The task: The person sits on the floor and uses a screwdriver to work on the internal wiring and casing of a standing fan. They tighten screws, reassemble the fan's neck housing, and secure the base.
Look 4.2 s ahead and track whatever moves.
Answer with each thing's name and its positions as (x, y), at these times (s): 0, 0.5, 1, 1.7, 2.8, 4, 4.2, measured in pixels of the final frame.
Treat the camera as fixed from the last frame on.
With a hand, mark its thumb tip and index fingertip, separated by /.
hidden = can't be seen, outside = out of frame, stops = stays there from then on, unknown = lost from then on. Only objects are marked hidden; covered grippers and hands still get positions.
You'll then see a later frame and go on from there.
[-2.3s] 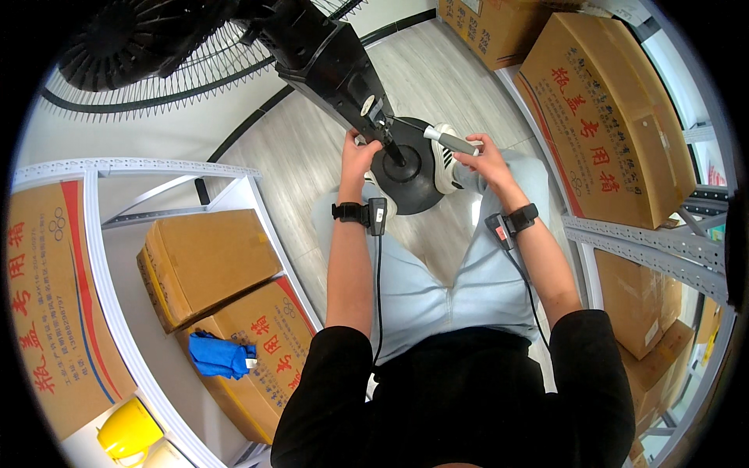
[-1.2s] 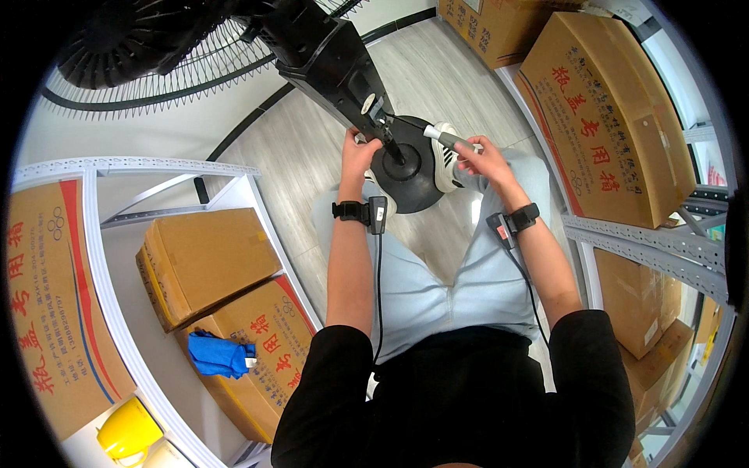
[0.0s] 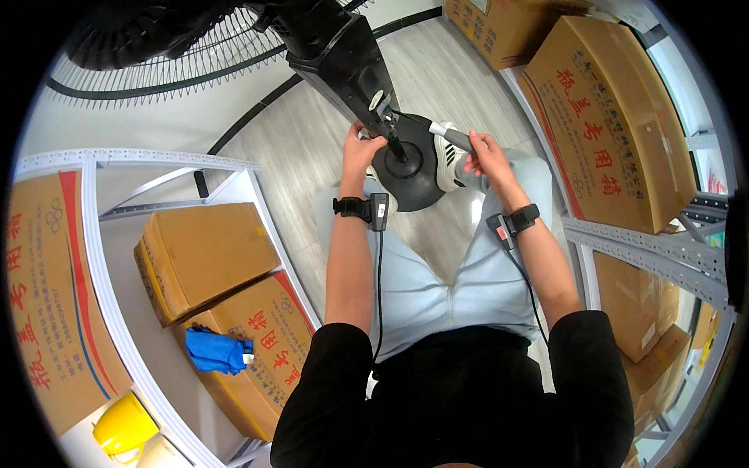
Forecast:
grey and white screwdriver: (446, 133) (446, 136) (446, 137) (470, 147) (441, 172) (451, 162) (486, 143)
left hand: (384, 138)/(368, 121) (385, 138)/(368, 121) (385, 138)/(372, 124) (368, 141)/(369, 133) (369, 140)/(380, 145) (353, 134)/(377, 140) (351, 136)/(367, 139)
right hand: (466, 135)/(465, 142) (463, 139)/(462, 154) (458, 138)/(455, 142) (477, 149)/(473, 150) (445, 183)/(454, 166) (464, 178)/(467, 155) (496, 164)/(500, 135)

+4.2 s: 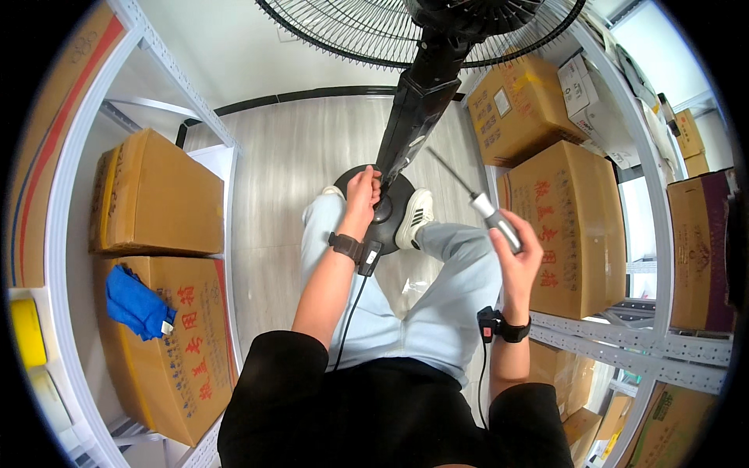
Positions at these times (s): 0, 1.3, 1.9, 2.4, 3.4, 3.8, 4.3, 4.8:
grey and white screwdriver: (490, 215) (497, 147) stops
left hand: (368, 166)/(379, 175) (442, 104)/(413, 89) stops
right hand: (492, 232)/(502, 214) (500, 169)/(518, 150) (511, 170)/(530, 148) (507, 180)/(528, 155) (517, 177)/(527, 160) (515, 178)/(527, 156) (519, 179)/(531, 156) (527, 175)/(530, 156)

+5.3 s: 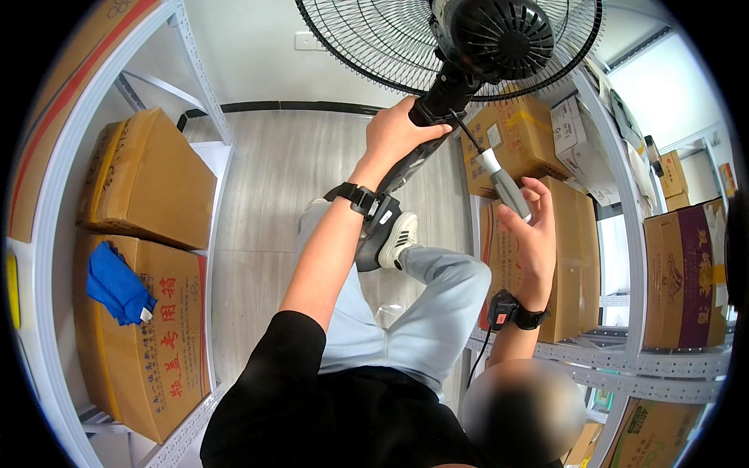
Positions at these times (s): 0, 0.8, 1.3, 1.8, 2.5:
right hand: (519, 195)/(518, 183) (512, 199)/(518, 183) (510, 198)/(520, 183) (505, 200)/(516, 183) (504, 197)/(512, 182)

